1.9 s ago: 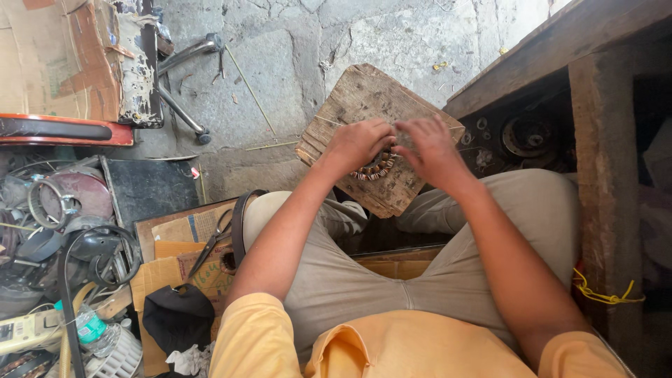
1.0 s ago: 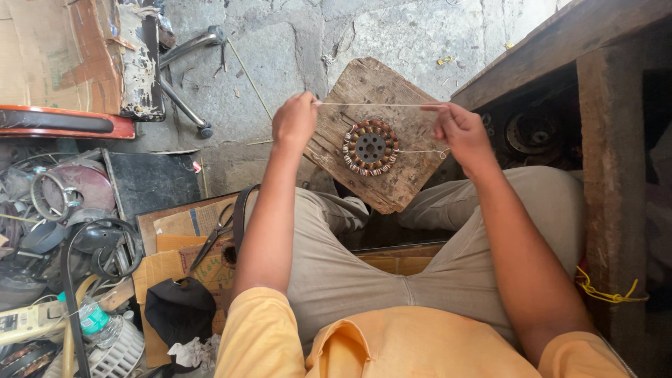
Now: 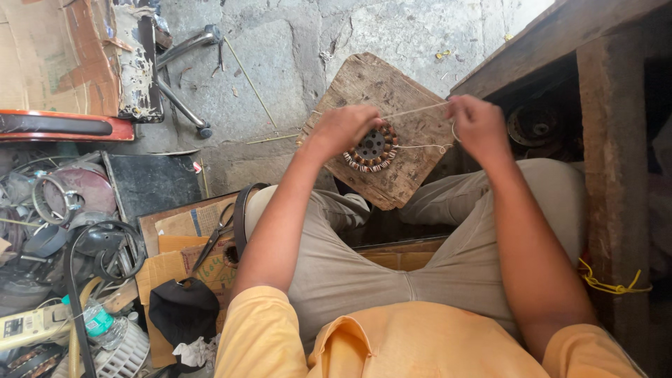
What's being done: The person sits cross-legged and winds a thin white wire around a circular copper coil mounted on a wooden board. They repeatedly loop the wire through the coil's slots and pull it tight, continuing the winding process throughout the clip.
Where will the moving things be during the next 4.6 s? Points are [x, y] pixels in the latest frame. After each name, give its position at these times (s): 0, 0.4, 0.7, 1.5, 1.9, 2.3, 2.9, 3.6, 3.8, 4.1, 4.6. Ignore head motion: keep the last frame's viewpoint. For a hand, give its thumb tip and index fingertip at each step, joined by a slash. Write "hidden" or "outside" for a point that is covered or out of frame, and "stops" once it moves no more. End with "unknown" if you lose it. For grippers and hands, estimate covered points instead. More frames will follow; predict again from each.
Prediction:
thin white wire: [418, 110] [432, 98] [439, 108] [440, 109] [410, 143] [404, 143] [402, 142] [395, 143] [397, 143] [395, 143] [379, 133]
left hand: [380, 121]/[371, 125] [353, 102]/[345, 102] [392, 122]/[385, 119] [375, 123]/[370, 120] [381, 123]/[380, 125] [388, 127]/[385, 128] [380, 129]/[377, 128] [380, 144]/[375, 137] [380, 145]/[376, 139] [382, 145]/[377, 138] [298, 106]/[299, 110]
right hand: [455, 101]/[450, 115] [505, 89]/[505, 93] [401, 127]/[397, 112] [492, 97]/[492, 107] [415, 114]/[412, 104] [408, 126]/[410, 122] [416, 130]/[420, 129] [404, 136]/[406, 131] [407, 135]/[409, 130] [404, 138]/[406, 133] [404, 136]/[410, 136]

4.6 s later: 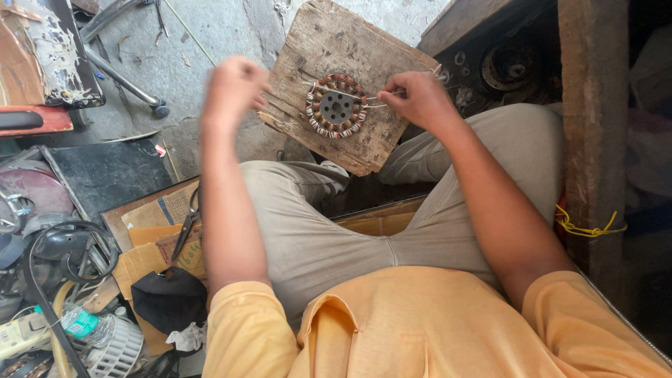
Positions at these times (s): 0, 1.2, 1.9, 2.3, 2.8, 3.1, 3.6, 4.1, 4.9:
thin white wire: [352, 96] [360, 105] [361, 106] [295, 86] [359, 102] [349, 111] [356, 104] [358, 104] [343, 107]
left hand: [257, 74]/[259, 79] [355, 111]/[349, 89] [351, 102]/[344, 90] [177, 54]/[159, 36] [351, 100]/[353, 89] [321, 120]/[325, 118] [331, 98]/[331, 85] [337, 115]/[333, 114] [316, 115]/[322, 119]
right hand: [380, 96]/[386, 96] [369, 105]/[373, 99] [369, 105]/[372, 100] [372, 102]/[377, 98] [371, 105]/[377, 98] [372, 104]/[377, 99] [372, 96]/[371, 90] [379, 91]/[374, 86] [366, 111]/[364, 103]

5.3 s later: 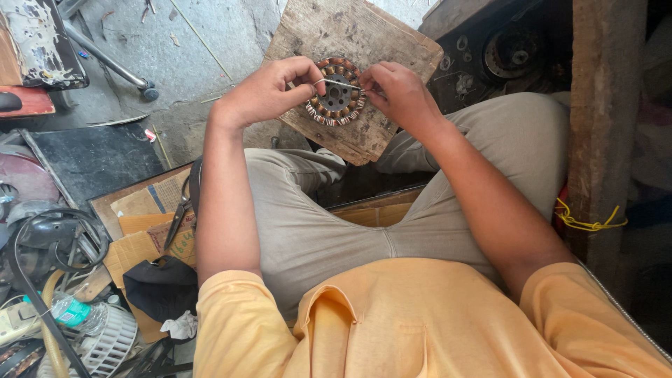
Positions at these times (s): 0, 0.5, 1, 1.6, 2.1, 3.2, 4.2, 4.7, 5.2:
thin white wire: [340, 84] [348, 81] [377, 32] [382, 49] [430, 61] [379, 49] [380, 82] stops
left hand: [315, 91]/[322, 91] [334, 81]/[339, 84] [287, 21]/[290, 27] [356, 62]/[349, 63] [355, 71]/[349, 71] [337, 53]/[338, 57] [356, 67]/[350, 67] [362, 69]/[356, 67] [359, 69]/[355, 64]
right hand: [368, 93]/[365, 82] [355, 99]/[357, 96] [470, 44]/[463, 53] [413, 38]/[406, 48] [364, 72]/[372, 64] [408, 32]/[406, 31] [393, 77]/[392, 55] [378, 64]/[377, 58] [379, 65]/[381, 58]

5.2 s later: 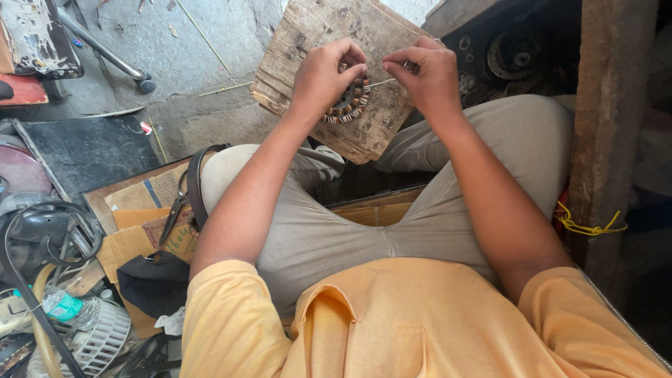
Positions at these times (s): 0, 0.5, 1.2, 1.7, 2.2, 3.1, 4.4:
thin white wire: [381, 82] [380, 82] [378, 81] [375, 82] [375, 83] [373, 82] [311, 73]
left hand: [364, 67]/[360, 62] [361, 66]/[357, 63] [354, 74]/[350, 72] [354, 78]/[350, 73] [355, 81]/[350, 75] [355, 84]/[350, 78] [67, 42]/[57, 16]
right hand: [385, 65]/[387, 58] [392, 64]/[395, 58] [393, 72]/[396, 71] [389, 77]/[391, 78] [390, 74]/[395, 72] [386, 78]/[389, 84] [395, 63]/[397, 58]

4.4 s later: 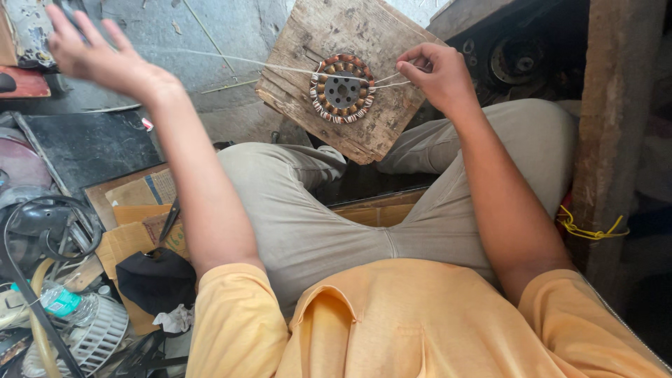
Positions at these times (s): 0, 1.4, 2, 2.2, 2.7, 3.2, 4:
thin white wire: [315, 72] [383, 83] [368, 83] [352, 81] [383, 73] [352, 86] [344, 80]
left hand: [72, 36]/[62, 11] [356, 82]/[360, 62] outside/[260, 9] outside [353, 84]/[351, 74] [317, 90]/[318, 92] [302, 80]/[309, 86]
right hand: [399, 64]/[401, 60] [402, 45]/[390, 66] [410, 41]/[395, 64] [402, 51]/[391, 61] [400, 68]/[394, 58] [388, 82]/[390, 76] [381, 88]/[384, 81]

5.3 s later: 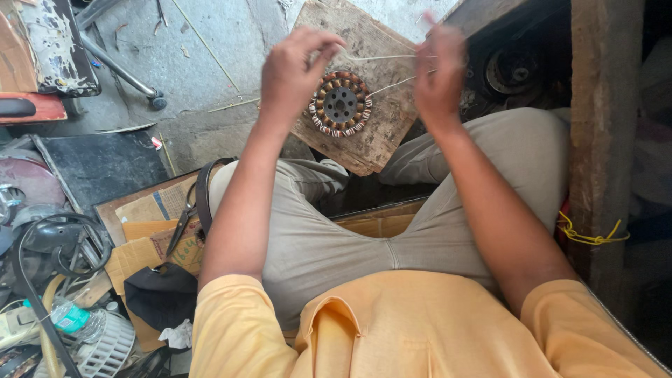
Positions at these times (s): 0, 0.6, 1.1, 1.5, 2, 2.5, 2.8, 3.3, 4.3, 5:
thin white wire: [384, 58] [414, 50] [385, 50] [437, 70] [413, 79] [421, 74] [376, 93] [383, 95] [374, 98] [375, 98]
left hand: [341, 47]/[342, 48] [330, 56]/[324, 58] [354, 67]/[349, 70] [364, 78]/[360, 79] [347, 67]/[351, 72] [361, 84]/[358, 90] [362, 88]/[360, 88] [364, 106]/[364, 99] [357, 101]/[356, 94] [357, 101]/[358, 92]
right hand: [421, 49]/[430, 18] [505, 29]/[515, 2] [430, 34]/[422, 46] [362, 92]/[366, 63] [458, 26]/[453, 32] [384, 93]/[368, 69] [382, 77]/[383, 72] [393, 81]/[394, 74] [388, 92]/[392, 87] [390, 96]/[394, 93]

